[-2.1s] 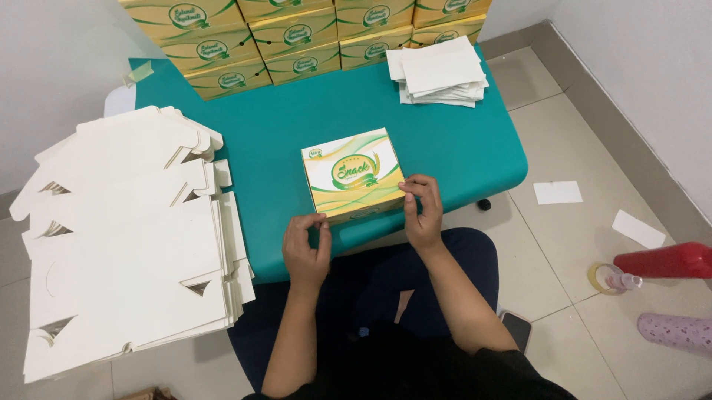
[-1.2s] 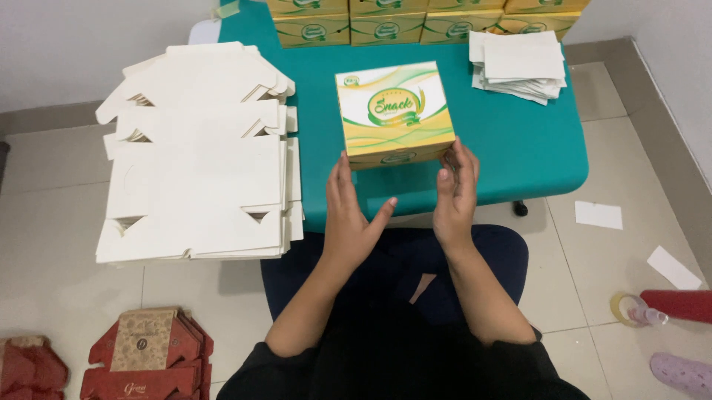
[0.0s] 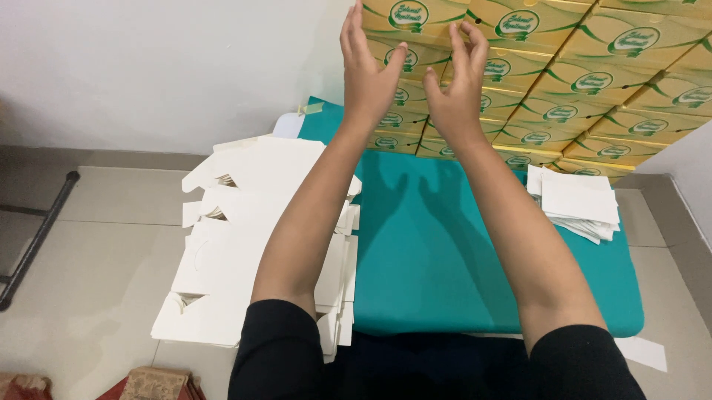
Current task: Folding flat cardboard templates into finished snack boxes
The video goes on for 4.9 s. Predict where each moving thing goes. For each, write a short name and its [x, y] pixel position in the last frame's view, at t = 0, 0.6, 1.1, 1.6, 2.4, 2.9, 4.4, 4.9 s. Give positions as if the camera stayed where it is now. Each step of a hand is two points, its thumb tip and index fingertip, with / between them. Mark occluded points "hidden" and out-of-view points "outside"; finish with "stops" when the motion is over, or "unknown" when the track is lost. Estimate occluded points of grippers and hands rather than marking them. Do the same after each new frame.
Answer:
flat white and yellow cardboard box template: [251, 233] [251, 233] [251, 233] [264, 229] [443, 238] [476, 241] [470, 250] [466, 250]
left hand: [401, 50]/[358, 6] [329, 262]/[323, 216] [184, 316]/[147, 297] [211, 338]/[189, 298] [379, 322]/[391, 316] [431, 293]/[440, 269] [471, 360]/[473, 321] [469, 341]/[473, 295]
right hand: [430, 71]/[451, 22] [405, 217]/[400, 185] [319, 350]/[309, 305] [313, 330]/[310, 312] [532, 337]/[522, 334] [473, 329]/[485, 304] [513, 336]/[498, 310] [496, 245]/[483, 229]

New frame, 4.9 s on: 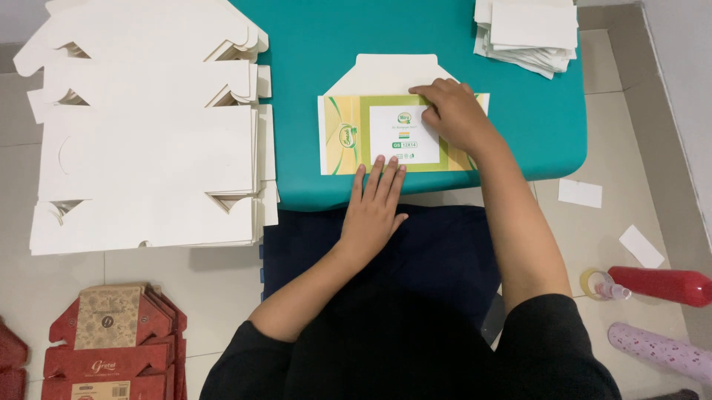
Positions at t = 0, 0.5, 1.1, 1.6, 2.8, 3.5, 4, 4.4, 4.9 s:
flat white and yellow cardboard box template: [400, 122] [401, 121] [399, 118] [400, 119] [404, 118] [416, 140] [441, 127] [409, 93] [406, 98]
left hand: [406, 214]/[405, 166] [413, 210]/[404, 168] [366, 212]/[353, 171] [368, 208]/[357, 173] [366, 164]/[323, 122] [360, 198]/[332, 162] [363, 150]/[335, 115] [360, 99]/[314, 50] [398, 207]/[389, 159]
right hand: [430, 109]/[416, 94] [455, 172]/[454, 162] [474, 168]/[467, 166] [370, 180]/[365, 171] [474, 370]/[488, 363] [497, 177]/[499, 177] [540, 168]/[560, 153] [415, 160]/[422, 132] [423, 168]/[416, 163]

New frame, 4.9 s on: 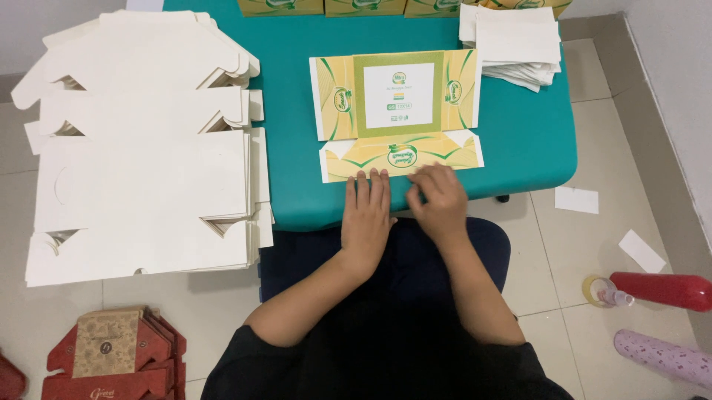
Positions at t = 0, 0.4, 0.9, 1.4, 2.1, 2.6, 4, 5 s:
flat white and yellow cardboard box template: [397, 113] [405, 101] [395, 112] [399, 108] [513, 95] [522, 104] [443, 117] [444, 123]
left hand: [393, 220]/[383, 173] [395, 209]/[389, 166] [365, 219]/[350, 177] [371, 229]/[355, 178] [372, 233]/[352, 182] [373, 229]/[349, 180] [364, 194]/[369, 169] [363, 200]/[371, 173]
right hand: [416, 182]/[409, 177] [407, 174]/[401, 165] [404, 175]/[399, 169] [447, 164]/[442, 158] [577, 183]/[590, 156] [462, 184]/[453, 178] [370, 194]/[376, 172] [423, 195]/[410, 179]

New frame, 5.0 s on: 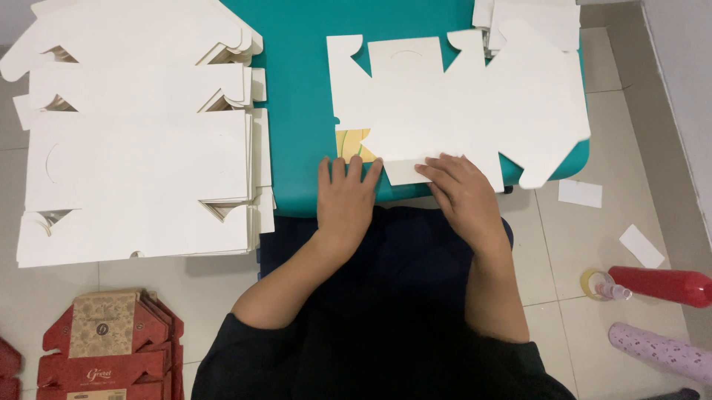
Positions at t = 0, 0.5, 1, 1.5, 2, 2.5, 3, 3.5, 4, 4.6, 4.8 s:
flat white and yellow cardboard box template: [454, 109] [453, 121] [449, 124] [444, 117] [426, 117] [425, 120] [424, 120] [421, 119] [418, 119] stops
left hand: [367, 187]/[376, 159] [379, 197]/[376, 167] [380, 199]/[382, 168] [409, 200]/[414, 163] [410, 207]/[405, 159] [439, 206]/[442, 164] [434, 212]/[439, 166] [443, 204]/[454, 162] [452, 207]/[460, 162] [454, 202]/[474, 164] [456, 203]/[475, 165]
right hand: [429, 184]/[417, 166] [416, 144]/[428, 125] [414, 189]/[416, 162] [406, 191]/[416, 158] [468, 181]/[475, 161] [450, 179]/[451, 163] [453, 182]/[448, 163] [471, 196]/[472, 165] [510, 176]/[524, 161] [479, 171]/[480, 156] [494, 171]/[494, 157]

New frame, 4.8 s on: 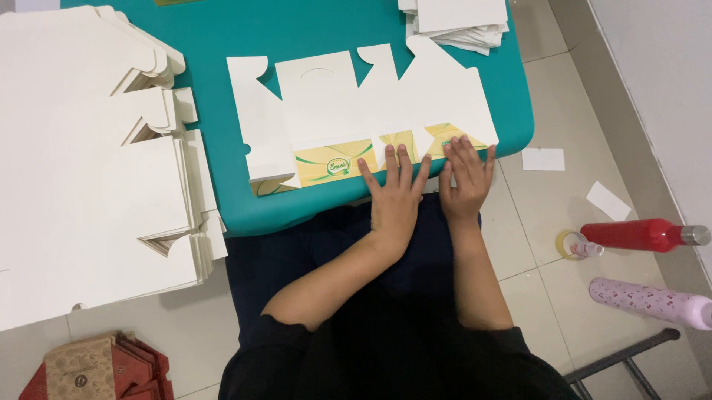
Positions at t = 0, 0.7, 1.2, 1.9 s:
right hand: [447, 158]/[444, 145] [463, 148]/[463, 135] [468, 137]/[471, 123] [468, 93]/[475, 75]

